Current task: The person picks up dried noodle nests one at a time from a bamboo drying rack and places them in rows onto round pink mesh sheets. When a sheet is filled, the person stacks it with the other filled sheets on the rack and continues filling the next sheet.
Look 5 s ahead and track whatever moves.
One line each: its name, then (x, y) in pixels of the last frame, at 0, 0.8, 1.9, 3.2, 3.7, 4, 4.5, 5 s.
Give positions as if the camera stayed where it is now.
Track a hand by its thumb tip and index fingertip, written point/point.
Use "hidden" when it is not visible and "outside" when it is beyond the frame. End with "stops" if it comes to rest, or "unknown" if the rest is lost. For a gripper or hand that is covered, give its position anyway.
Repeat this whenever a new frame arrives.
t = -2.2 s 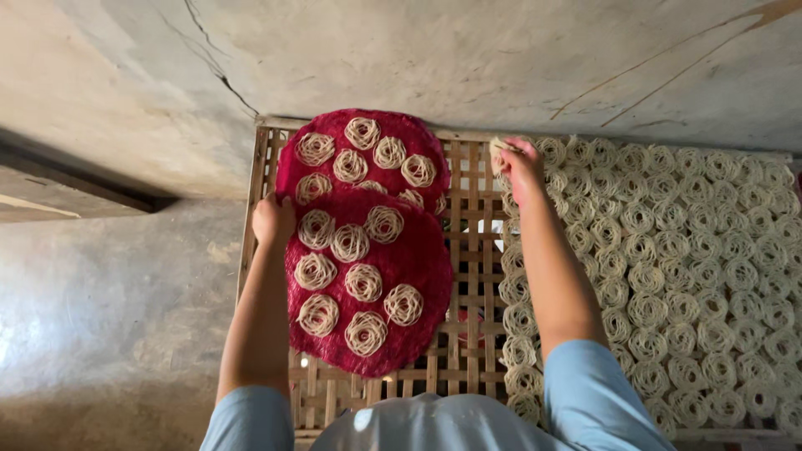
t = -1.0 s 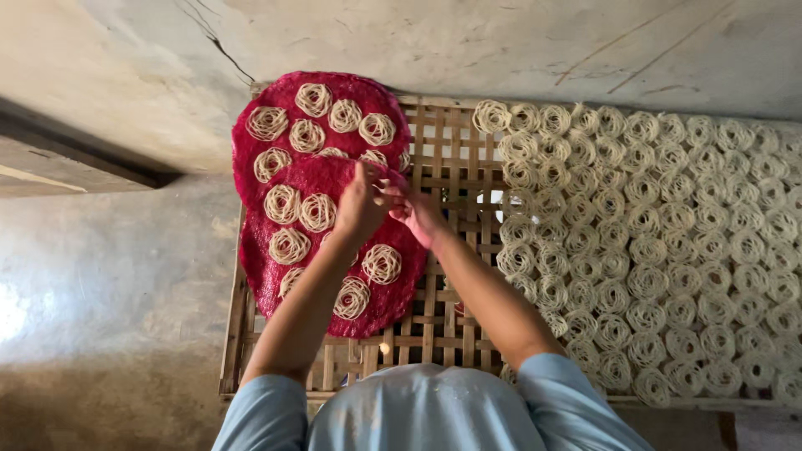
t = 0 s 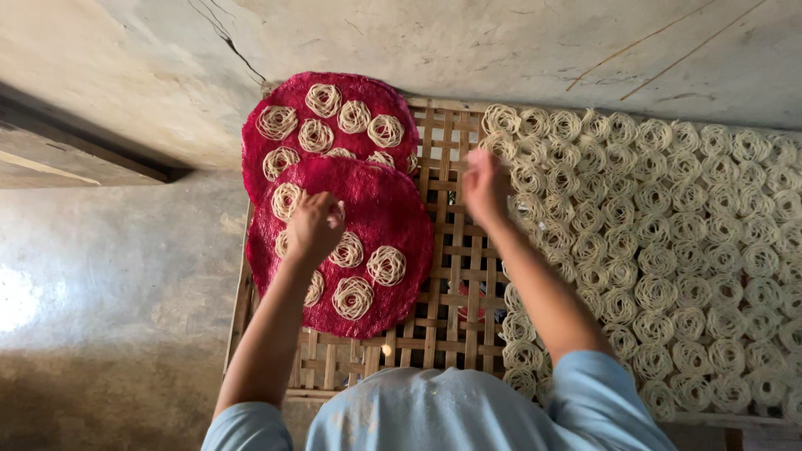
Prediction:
dried noodle nest: (331, 215) (471, 186) (491, 203) stops
dried noodle nest: (346, 249) (346, 249) (407, 252) (488, 248) stops
dried noodle nest: (386, 266) (386, 266) (386, 266) (479, 263) (472, 304) stops
dried noodle nest: (352, 297) (352, 297) (352, 297) (352, 297) (352, 307) (404, 331) (472, 307) (437, 434)
dried noodle nest: (308, 287) (308, 287) (308, 287) (308, 287) (308, 287) (308, 287) (307, 281) (344, 297)
left hand: (333, 215)/(334, 209) (346, 250)/(331, 225) (396, 278)/(379, 253) (364, 302)/(355, 271) (361, 299)/(359, 289) (405, 327)/(397, 300) (298, 281)/(285, 267) (350, 298)/(344, 285)
right hand: (467, 170)/(468, 158) (479, 172)/(482, 166) (421, 235)/(417, 233) (485, 233)/(491, 224) (473, 254)/(475, 245) (431, 292)/(425, 289) (498, 264)/(503, 252) (433, 291)/(429, 286)

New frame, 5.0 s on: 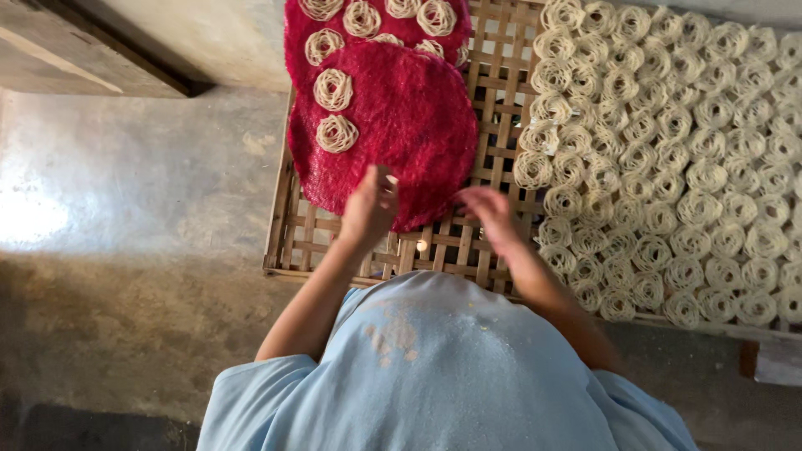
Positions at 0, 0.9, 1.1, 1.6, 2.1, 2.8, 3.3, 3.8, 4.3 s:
dried noodle nest: (387, 185) (527, 204) stops
dried noodle nest: (336, 133) (336, 133) (338, 134) (339, 134) (466, 211) (525, 238) stops
dried noodle nest: (332, 89) (332, 89) (332, 89) (332, 89) (332, 89) (332, 89) (334, 89) (483, 184) (510, 268)
left hand: (392, 187)/(387, 174) (326, 124)/(311, 110) (329, 117)/(319, 114) (335, 125)/(331, 124) (418, 219)/(414, 186) (333, 114)/(324, 89) (327, 66)/(318, 62) (475, 198)/(474, 165) (439, 215)/(440, 182)
right hand: (474, 190)/(469, 186) (535, 206)/(548, 185) (539, 203)/(557, 183) (436, 199)/(437, 187) (479, 210)/(475, 202) (530, 243)/(545, 224) (529, 231)/(542, 213) (491, 186)/(488, 183) (531, 271)/(528, 262)

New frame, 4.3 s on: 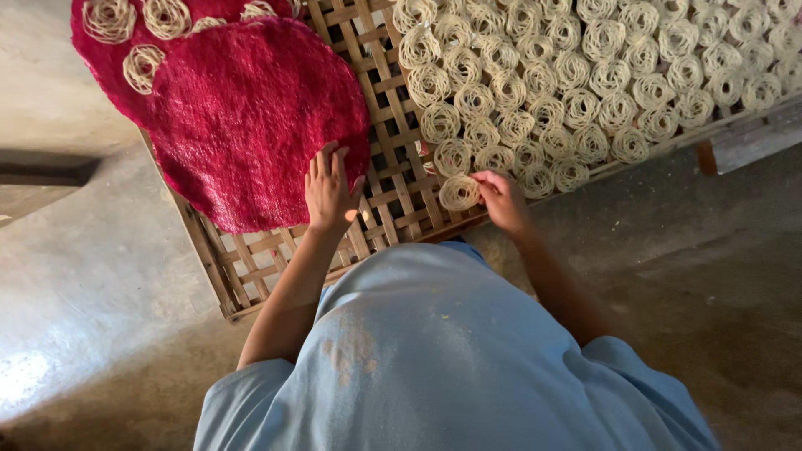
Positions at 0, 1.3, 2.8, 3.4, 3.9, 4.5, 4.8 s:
dark red round mesh sheet: (257, 125) (291, 136) (152, 156) outside outside hidden hidden
left hand: (362, 180)/(344, 147) (290, 148)/(302, 149) outside (543, 110)/(547, 62) (385, 199)/(376, 189) (360, 161)/(351, 146) (359, 159)/(352, 147)
right hand: (477, 184)/(471, 178) (465, 148)/(460, 141) (385, 150)/(375, 152) outside outside (497, 110)/(511, 83) (411, 171)/(409, 157)

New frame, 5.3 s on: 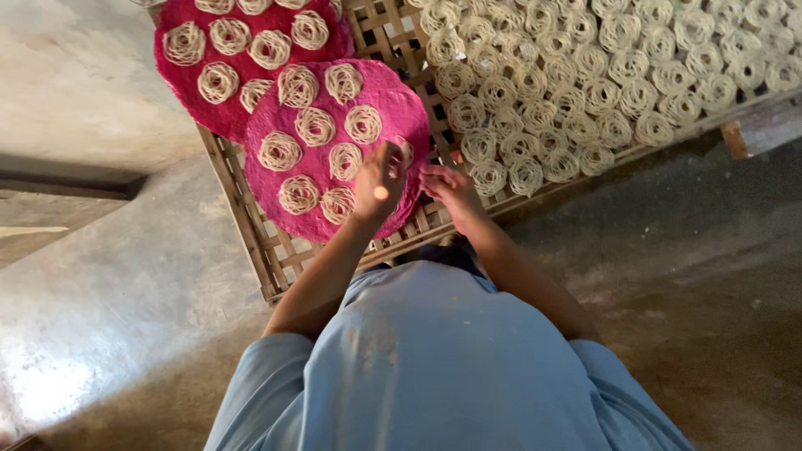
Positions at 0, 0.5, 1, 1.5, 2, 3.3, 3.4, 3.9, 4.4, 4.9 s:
bright pink round mesh sheet: (336, 150) (336, 150) (336, 150) (336, 150) (336, 150) (361, 151) (362, 144) (319, 118) (318, 126) (330, 100)
dried noodle nest: (396, 155) (492, 202) (477, 207) (473, 201) (471, 192) stops
dried noodle nest: (381, 195) (381, 195) (382, 206) (381, 207) (419, 196) outside stops
dried noodle nest: (297, 86) (297, 86) (297, 86) (297, 86) (297, 86) (297, 86) (314, 75) (354, 1) outside outside
dried noodle nest: (278, 152) (278, 152) (278, 152) (278, 152) (278, 152) (278, 152) (278, 152) (278, 152) (278, 152) (306, 108)
left hand: (405, 164)/(398, 158) (416, 215)/(410, 187) (376, 208)/(378, 186) (376, 203)/(372, 186) (426, 195)/(412, 179) (287, 109)/(290, 110) (295, 105)/(298, 105) (220, 92)/(226, 94) (242, 165)/(236, 163) (277, 124)/(280, 124)
right hand: (431, 178)/(425, 172) (509, 195)/(498, 189) (477, 210)/(484, 197) (476, 206)/(477, 188) (446, 193)/(441, 197) (330, 1)/outside (309, 69)/(319, 65) outside outside (303, 103)/(301, 101)

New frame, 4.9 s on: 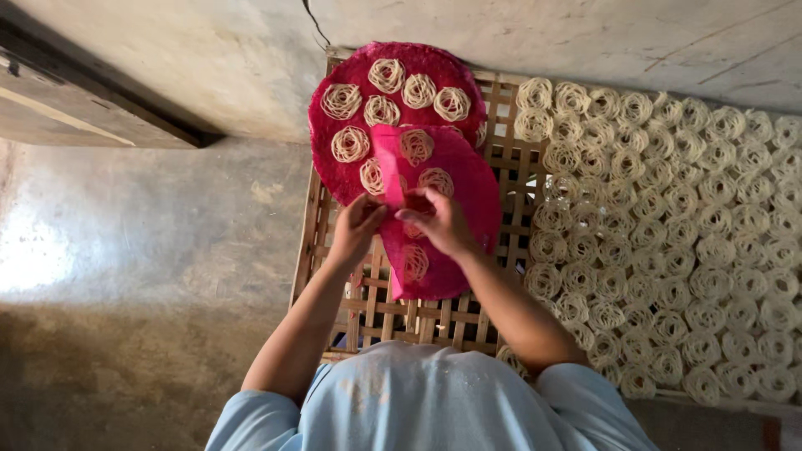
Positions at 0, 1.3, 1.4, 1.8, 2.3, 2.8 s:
bright pink round mesh sheet: (436, 210) (425, 209) (435, 207) (428, 209) (411, 209) (411, 219)
dried noodle nest: (412, 208) (528, 154) stops
dried noodle nest: hidden (416, 232) (427, 234) (430, 244) (483, 215) (527, 183)
left hand: (381, 209)/(382, 208) (380, 240)/(384, 226) (396, 239)/(400, 225) (391, 245)/(397, 227) (355, 252)/(361, 236) (340, 209)/(336, 199)
right hand: (414, 207)/(412, 200) (426, 227)/(425, 222) (418, 241)/(418, 232) (429, 247)/(425, 241) (505, 204)/(496, 205) (532, 179)/(542, 173)

